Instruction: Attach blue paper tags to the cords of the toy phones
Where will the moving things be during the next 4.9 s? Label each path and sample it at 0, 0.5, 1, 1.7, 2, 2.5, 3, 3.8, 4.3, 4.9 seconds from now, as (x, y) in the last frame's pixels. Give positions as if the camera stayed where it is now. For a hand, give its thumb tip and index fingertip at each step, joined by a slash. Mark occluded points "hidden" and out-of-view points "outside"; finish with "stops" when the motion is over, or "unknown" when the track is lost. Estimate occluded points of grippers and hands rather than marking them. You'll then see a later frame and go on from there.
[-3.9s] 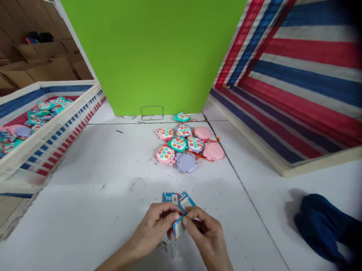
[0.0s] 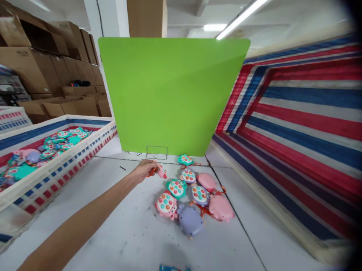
pink toy phone with orange cord: (161, 172) outside outside outside outside outside outside outside outside outside
left hand: (161, 165)/(161, 168) (173, 252)/(173, 254) outside outside outside (174, 264)/outside outside outside outside outside

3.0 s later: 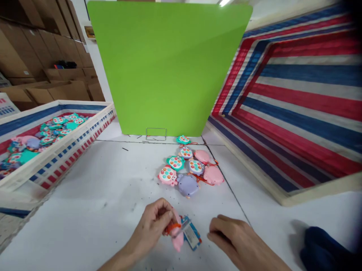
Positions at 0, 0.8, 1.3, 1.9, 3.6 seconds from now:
pink toy phone with orange cord: (176, 232) (194, 236) (188, 244) (192, 244) (28, 144)
blue paper tag: (182, 227) (191, 239) (198, 247) (193, 250) hidden
left hand: (173, 211)/(172, 218) (200, 230)/(198, 228) (197, 227)/(199, 232) (200, 231)/(202, 235) (128, 216)/(132, 209)
right hand: (207, 232)/(211, 249) (206, 216)/(202, 221) (203, 226)/(200, 225) (201, 232)/(199, 228) (194, 253)/(195, 258)

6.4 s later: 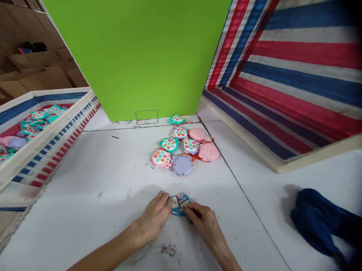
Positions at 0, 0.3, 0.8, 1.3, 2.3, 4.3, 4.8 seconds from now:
pink toy phone with orange cord: (161, 158) (161, 158) (161, 158) (161, 158) (161, 158) (143, 178) (137, 174)
blue paper tag: (184, 203) (175, 202) (170, 202) (171, 206) (172, 210) hidden hidden
left hand: (168, 210)/(176, 209) (166, 203)/(170, 206) (164, 202)/(167, 206) (168, 211)/(169, 216) (172, 216)/(177, 224) (151, 170)/(151, 174) (150, 180)/(151, 182)
right hand: (185, 207)/(184, 216) (184, 207)/(184, 214) (179, 209)/(181, 218) (179, 213)/(184, 225) (177, 215)/(182, 226) unknown

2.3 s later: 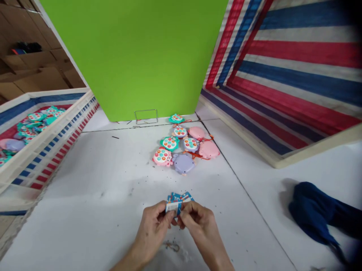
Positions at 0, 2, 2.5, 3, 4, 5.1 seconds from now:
pink toy phone with orange cord: (162, 157) (143, 175) (138, 173) (144, 177) (144, 177) (138, 177)
blue paper tag: (175, 206) hidden hidden (176, 219) (154, 193) (161, 187)
left hand: (176, 212)/(180, 220) (153, 169)/(152, 173) (151, 179)/(153, 181) (150, 172)/(150, 179) (150, 177)/(149, 185) (152, 179)/(153, 185)

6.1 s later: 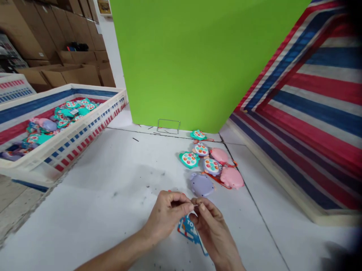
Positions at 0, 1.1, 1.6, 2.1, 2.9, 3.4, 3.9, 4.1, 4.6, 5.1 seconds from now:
pink toy phone with orange cord: hidden (180, 218) (134, 193) (45, 138) hidden hidden hidden hidden hidden hidden
blue paper tag: hidden (179, 228) (135, 181) hidden hidden hidden hidden hidden hidden hidden
blue paper tag: (202, 241) (202, 241) (202, 241) (202, 241) (202, 241) (202, 241) (202, 241) (202, 241) (213, 245) (210, 225)
thin clear plastic tag fastener: hidden hidden hidden hidden (189, 270) (195, 262) (202, 249) (207, 249) (234, 270) (231, 255)
left hand: (195, 206)/(196, 213) (184, 212)/(186, 220) (130, 166)/(132, 170) (159, 223)/(158, 218) (182, 268)/outside outside (212, 260)/outside (213, 270)/outside (204, 241)/(213, 244) (208, 224)/(206, 235)
right hand: (198, 205)/(197, 203) (187, 215)/(186, 210) unknown

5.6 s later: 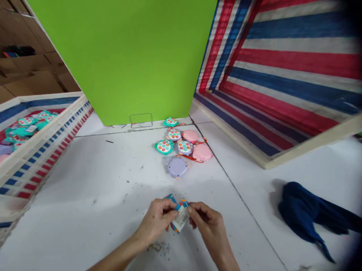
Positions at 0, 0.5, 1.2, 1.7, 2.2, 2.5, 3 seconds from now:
blue paper tag: (181, 218) (171, 214) (167, 206) (172, 212) (168, 211) (169, 212) (168, 238)
thin clear plastic tag fastener: (187, 207) (182, 207) (175, 206) hidden hidden hidden hidden
left hand: (179, 213)/(181, 217) (169, 215)/(169, 210) (167, 208)/(169, 215) (167, 214)/(172, 221) (166, 216)/(165, 230) (166, 217)/(166, 233) (167, 229)/(169, 238)
right hand: (188, 207)/(187, 214) (184, 217)/(186, 225) (174, 213)/(180, 231) (176, 209)/(182, 224) (170, 214)/(179, 227) (169, 213)/(179, 228) (169, 231)/(176, 245)

